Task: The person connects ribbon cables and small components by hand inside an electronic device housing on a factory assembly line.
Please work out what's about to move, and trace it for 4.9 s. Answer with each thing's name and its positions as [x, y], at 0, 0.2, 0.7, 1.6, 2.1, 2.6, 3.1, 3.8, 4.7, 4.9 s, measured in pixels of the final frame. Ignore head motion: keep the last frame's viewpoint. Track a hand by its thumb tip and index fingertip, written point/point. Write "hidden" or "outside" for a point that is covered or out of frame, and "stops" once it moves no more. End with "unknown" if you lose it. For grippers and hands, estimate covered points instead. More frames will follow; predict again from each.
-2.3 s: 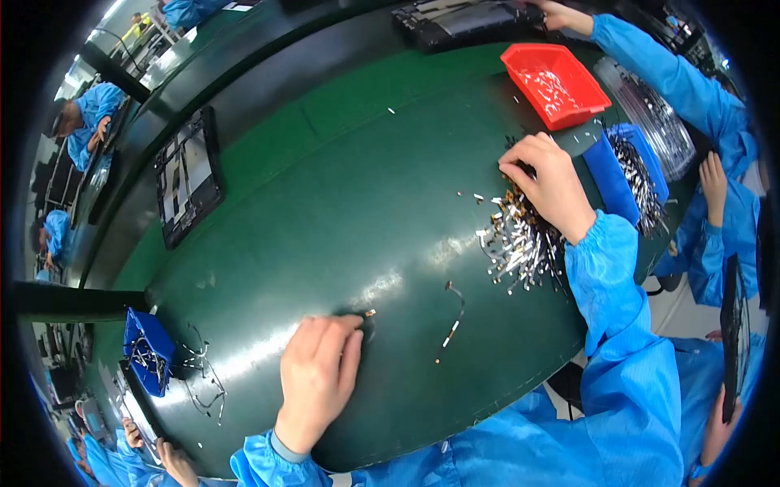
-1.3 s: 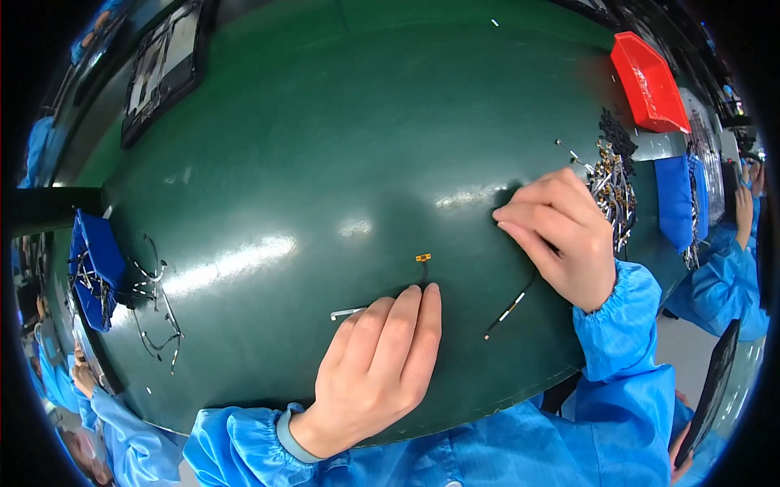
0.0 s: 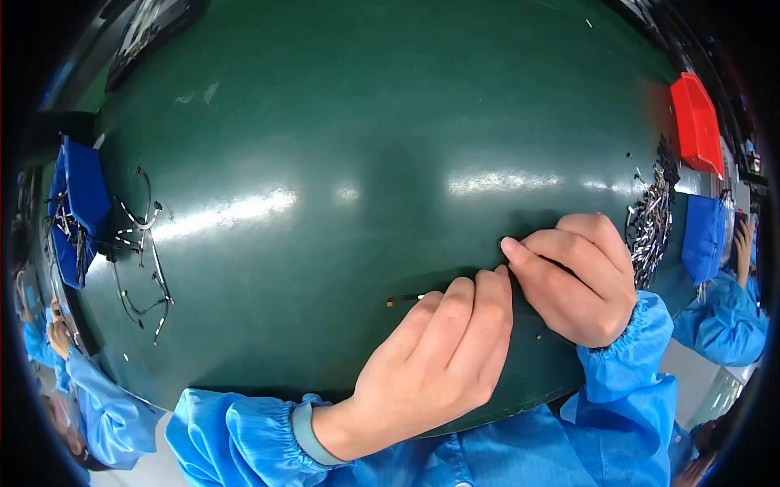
black tablet housing: hidden hidden hidden hidden hidden hidden outside [523, 343] [444, 282] [444, 271]
thin black ribbon cable: [433, 293] [436, 274] [201, 216] [184, 232] stops
thin black ribbon cable: [569, 305] [569, 305] [571, 297] [627, 395] [630, 408] outside outside [393, 378] [413, 282] [410, 279]
left hand: [474, 307]/[491, 276] [465, 317]/[476, 277] [271, 304]/[273, 254] [607, 420]/[622, 389] [618, 425]/[632, 410] outside outside [381, 437]/[392, 419] [339, 349]/[349, 327] [342, 335]/[363, 304]
right hand: [526, 271]/[522, 246] [603, 260]/[601, 216] [590, 253]/[594, 236] [632, 393]/[657, 381] [632, 414]/[654, 412] [686, 132]/[695, 131] outside [540, 101]/[506, 18] [424, 262]/[411, 209] [420, 266]/[398, 198]

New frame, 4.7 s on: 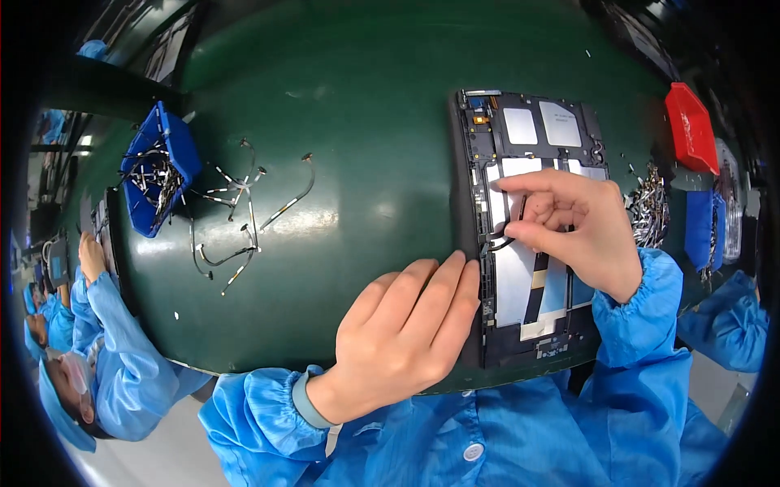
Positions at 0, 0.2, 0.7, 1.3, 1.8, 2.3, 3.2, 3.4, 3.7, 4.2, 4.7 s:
black tablet housing: [536, 229] [532, 224] [529, 214] [528, 212] [518, 204] [517, 214] [502, 200] [474, 53] outside outside outside
thin black ribbon cable: [507, 239] [504, 238] [506, 240] [510, 221] [506, 217] [497, 212] [453, 130] hidden hidden hidden hidden
left hand: [444, 298]/[463, 270] [447, 287]/[473, 254] [450, 281]/[473, 255] [487, 286]/[506, 265] [503, 286]/[502, 259] [498, 295]/[500, 259] [450, 250]/[411, 184] [383, 90]/[364, 67] outside [505, 50]/[519, 32] [608, 233]/[633, 211]
right hand: [513, 226]/[504, 190] [509, 230]/[496, 180] [510, 233]/[499, 194] [516, 214]/[510, 196] [514, 194]/[505, 179] [528, 198]/[516, 171] [574, 241]/[616, 148] [593, 111]/[591, 44] [689, 185]/[683, 167] [642, 227]/[650, 213] [662, 234]/[668, 226]

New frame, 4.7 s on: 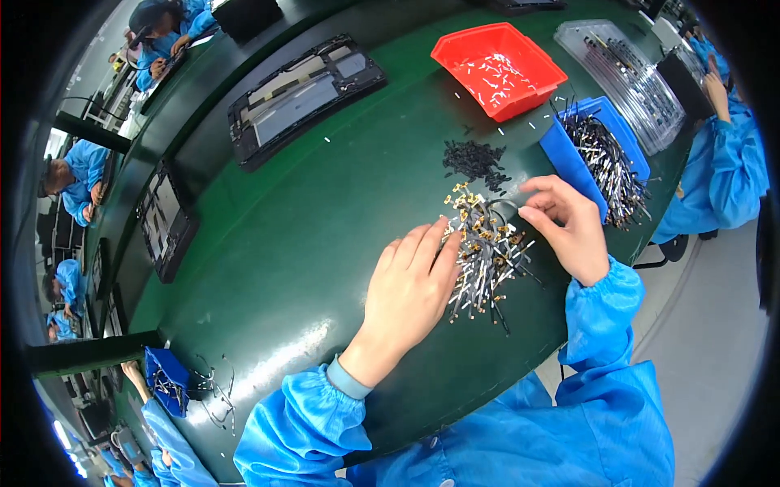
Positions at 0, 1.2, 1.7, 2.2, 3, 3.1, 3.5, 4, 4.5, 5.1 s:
thin black ribbon cable: [506, 203] [441, 283] [430, 275] [398, 299] [399, 290] [399, 288] [402, 284] [398, 285] stops
left hand: [449, 269]/[457, 233] [395, 344]/[410, 315] [427, 328]/[436, 296] [403, 337]/[404, 310] [408, 334]/[405, 301] [411, 330]/[406, 300] [415, 319]/[410, 302] [409, 322]/[409, 305] [405, 325]/[405, 309] [411, 328]/[403, 315]
right hand: [521, 212]/[523, 198] [495, 247]/[489, 229] [516, 130]/[513, 121] [456, 225]/[446, 214] [457, 236]/[450, 222] [452, 252]/[441, 235] [420, 281]/[395, 264] [418, 281]/[391, 271] [403, 283]/[383, 276] [406, 280]/[382, 273]

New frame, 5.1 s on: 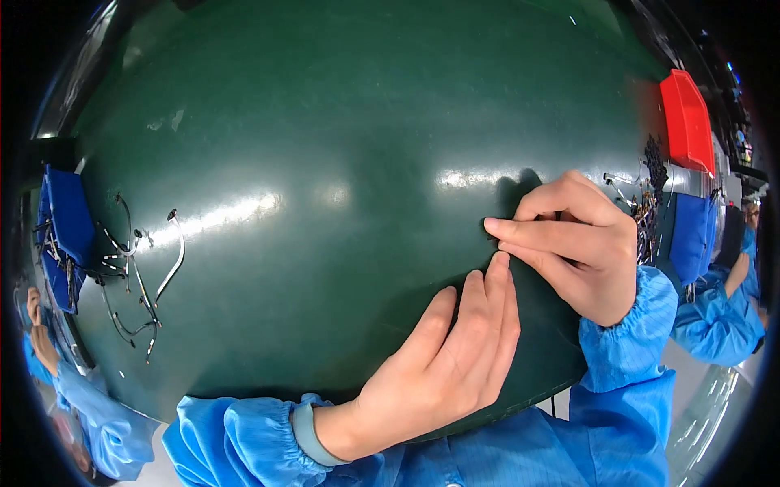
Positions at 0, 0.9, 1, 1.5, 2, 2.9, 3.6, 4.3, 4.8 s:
black tablet housing: outside outside outside outside outside outside outside [221, 13] outside
thin black ribbon cable: [500, 248] [420, 291] [418, 315] [427, 368] [556, 453] [596, 429] [588, 469] [130, 26] [117, 17]
left hand: [494, 316]/[488, 289] [401, 347]/[417, 331] [393, 360]/[408, 347] [352, 390]/[365, 347] [499, 473]/[545, 419] [564, 460]/[607, 416] [560, 469]/[586, 443] [124, 38]/[129, 37] unknown
right hand: [516, 245]/[501, 218] [440, 270]/[427, 257] [438, 273]/[419, 252] [472, 333]/[477, 316] [566, 456]/[607, 481] [629, 433]/[656, 435] [587, 481]/[615, 482] outside unknown

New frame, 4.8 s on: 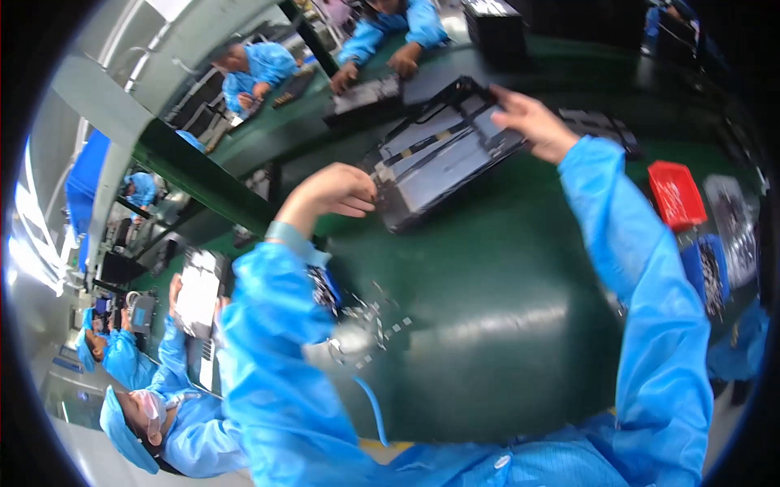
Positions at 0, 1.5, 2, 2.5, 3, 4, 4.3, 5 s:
black tablet housing: [445, 152] [528, 345] [525, 342] [527, 341] [532, 341] [407, 203] [372, 159] [336, 177]
thin black ribbon cable: [380, 185] [521, 365] [524, 361] [523, 353] [523, 352] hidden hidden hidden
left hand: [369, 186]/[372, 194] [500, 404]/[495, 378] [499, 392]/[499, 376] [531, 403]/[515, 382] [534, 406]/[515, 380] [364, 216]/[366, 216] [344, 170]/[346, 174] [548, 328]/[559, 311]
right hand: [493, 122]/[487, 96] [527, 362]/[522, 345] [533, 347]/[526, 337] [531, 347]/[524, 334] [539, 341]/[529, 325] [651, 259]/[649, 250] [641, 262]/[643, 257] [606, 319]/[605, 310]

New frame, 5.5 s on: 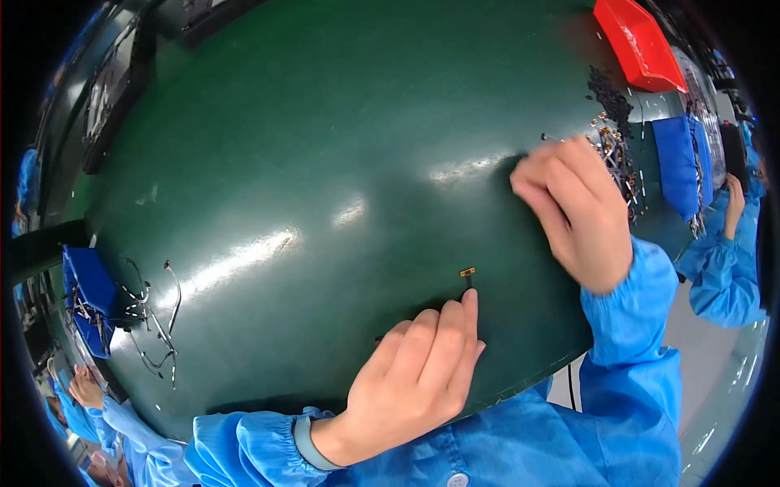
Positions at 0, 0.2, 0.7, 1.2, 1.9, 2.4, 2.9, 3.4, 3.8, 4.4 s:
black tablet housing: outside outside outside outside outside outside outside [207, 12] [398, 240] [349, 331]
thin black ribbon cable: [469, 286] [483, 288] [503, 297] [480, 303] [529, 358] [509, 357] [109, 107] [130, 197] [287, 406] [393, 322]
left hand: [453, 341]/[464, 303] [470, 338]/[466, 302] [475, 335]/[470, 303] [444, 372]/[467, 320] [514, 441]/[556, 393] [512, 435]/[531, 405] [112, 105]/[123, 100] [127, 94]/[134, 102] [257, 473]/[284, 475] [406, 421]/[375, 402]
right hand: [518, 197]/[521, 186] [494, 279]/[493, 260] [512, 300]/[492, 270] [524, 296]/[530, 278] [555, 415]/[561, 407] [540, 412]/[557, 420] outside outside [404, 98]/[332, 57] [415, 375]/[357, 387]

